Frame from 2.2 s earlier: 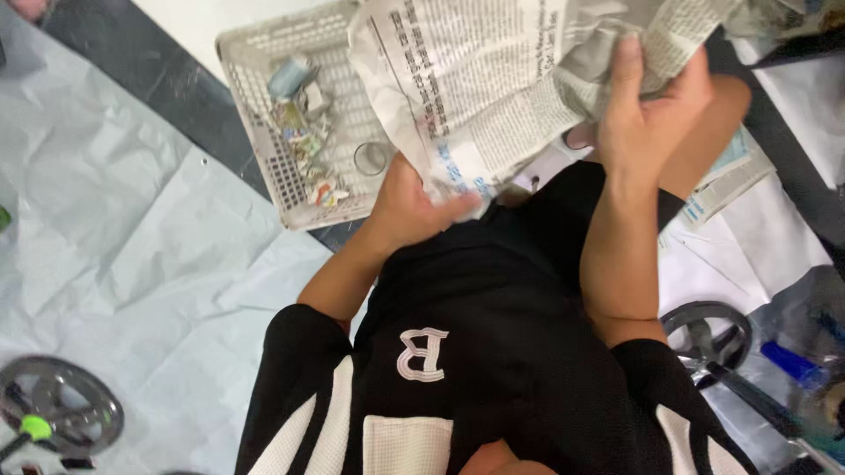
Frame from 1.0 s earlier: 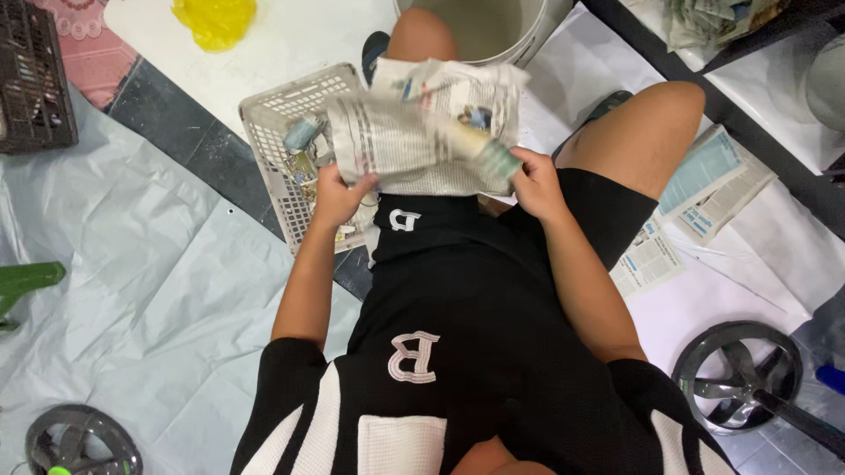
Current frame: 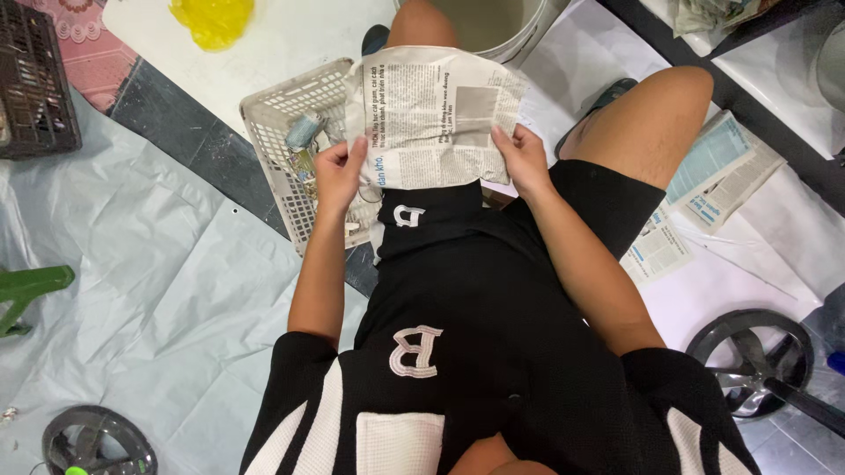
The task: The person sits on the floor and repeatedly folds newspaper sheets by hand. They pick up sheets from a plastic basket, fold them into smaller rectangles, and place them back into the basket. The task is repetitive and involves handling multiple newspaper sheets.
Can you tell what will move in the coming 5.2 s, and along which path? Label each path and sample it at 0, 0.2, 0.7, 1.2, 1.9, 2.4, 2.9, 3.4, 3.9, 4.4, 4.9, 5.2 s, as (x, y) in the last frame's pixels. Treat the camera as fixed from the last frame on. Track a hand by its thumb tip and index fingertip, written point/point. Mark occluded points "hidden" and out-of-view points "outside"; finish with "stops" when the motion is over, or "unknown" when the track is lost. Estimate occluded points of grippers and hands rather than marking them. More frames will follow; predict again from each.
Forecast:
creased newspaper sheet with blue headline: (433, 119) (438, 121) (443, 107) (465, 114) (521, 144) (481, 172) (426, 131) (445, 138) (446, 132) (452, 135) (437, 92) (438, 104)
left hand: (362, 143)/(370, 150) (360, 140)/(350, 135) (446, 168)/(454, 154) (424, 162)/(440, 158) (426, 198)/(433, 189) (355, 178)/(355, 177) (329, 119)/(337, 118) (426, 175)/(422, 158) (431, 195)/(432, 177) (427, 119)/(418, 100) (401, 103)/(398, 87) (395, 117)/(396, 106)
right hand: (494, 131)/(488, 129) (500, 132)/(511, 123) (505, 143)/(549, 100) (526, 180)/(526, 171) (568, 228)/(594, 192) (541, 203)/(535, 187) (510, 110)/(502, 95) (509, 139)/(508, 82) (518, 156)/(506, 108) (523, 120)/(522, 82) (489, 105)/(485, 100) (491, 103)/(491, 93)

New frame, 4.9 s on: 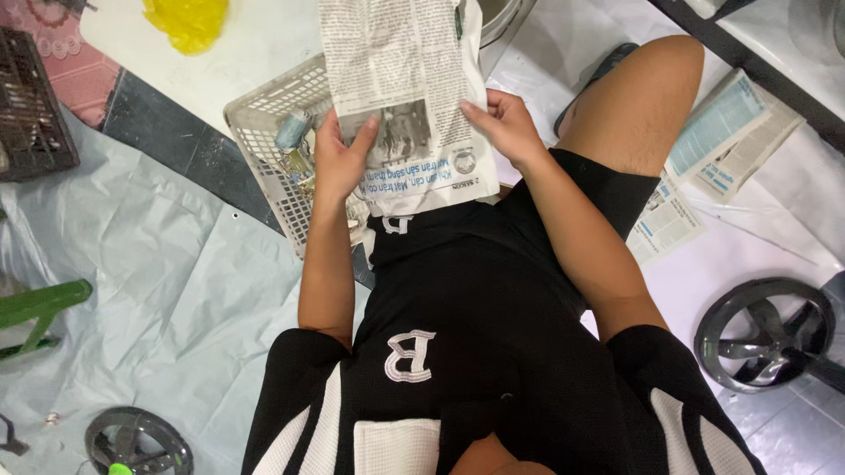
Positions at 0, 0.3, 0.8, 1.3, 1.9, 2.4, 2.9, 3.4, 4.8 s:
creased newspaper sheet with blue headline: (409, 103) (413, 114) (425, 151) (420, 175) (476, 167) (497, 167) (477, 83) (498, 99) (484, 122)
left hand: (372, 119)/(368, 103) (369, 131)/(371, 119) (345, 151)/(361, 146) (413, 138)/(405, 124) (444, 140)/(428, 141) (454, 164)/(442, 140) (457, 98)/(455, 94) (470, 104)/(472, 106) (466, 112)/(465, 105)
right hand: (464, 112)/(461, 105) (467, 109)/(467, 98) (492, 111)/(475, 120) (449, 135)/(458, 120) (531, 100)/(529, 100) (544, 101)/(538, 98) (518, 103)/(529, 71) (515, 102)/(517, 86) (505, 110)/(510, 99)

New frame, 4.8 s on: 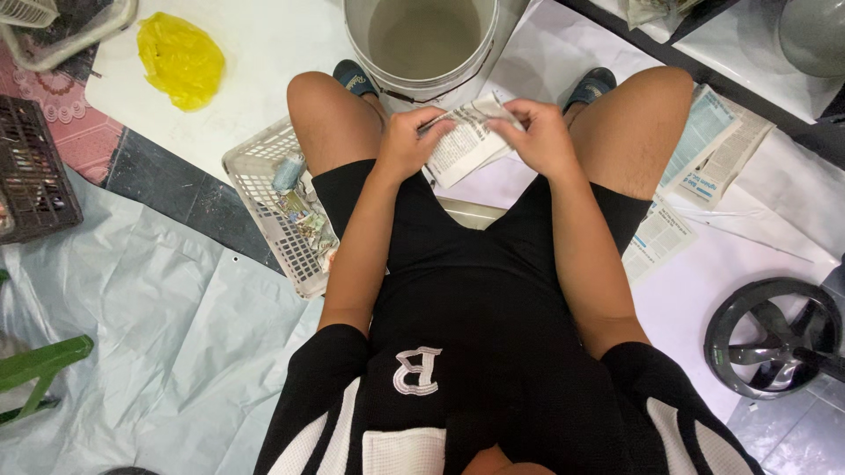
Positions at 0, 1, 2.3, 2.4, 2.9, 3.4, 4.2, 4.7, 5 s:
creased newspaper sheet with blue headline: (470, 135) (472, 132) (471, 144) (469, 145) (468, 119) (483, 131) (588, 88) hidden hidden
left hand: (451, 126)/(450, 120) (435, 127)/(447, 130) (458, 136)/(459, 131) (461, 146)/(461, 137) (455, 127)/(454, 109) (451, 134)/(467, 134) (580, 75)/(580, 57) (596, 101)/(609, 39) (606, 102)/(624, 43)
right hand: (489, 121)/(493, 111) (501, 128)/(494, 133) (480, 125)/(491, 123) (475, 136)/(481, 128) (473, 124)/(479, 115) (483, 128)/(489, 104) (594, 91)/(599, 78) unknown

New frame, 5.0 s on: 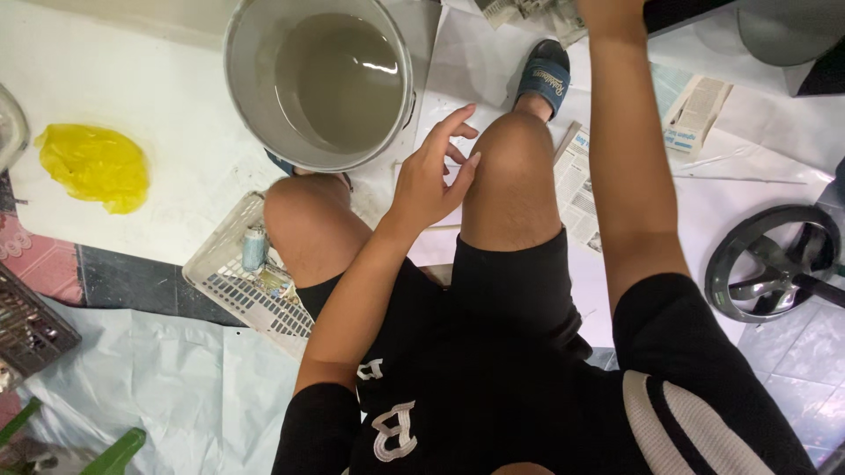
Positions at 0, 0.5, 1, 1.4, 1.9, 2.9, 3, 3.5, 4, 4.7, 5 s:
crumpled newspaper wrapper with color photo: (279, 285) (279, 285) (279, 285) (279, 285) (266, 268) (221, 302) (204, 308) (310, 397) (386, 343) (435, 310) (515, 308)
clear drinking glass with blue print: hidden hidden hidden hidden hidden hidden hidden hidden hidden (404, 333) (427, 314)
left hand: (475, 160)/(468, 105) (419, 154)/(402, 109) (176, 303)/(157, 290) (236, 305)/(229, 300) (277, 266)/(248, 281) (205, 317)/(216, 295) (201, 322)/(198, 301) (307, 427)/(312, 364) (360, 331)/(412, 294) (402, 264)/(434, 269) (422, 281)/(444, 273)

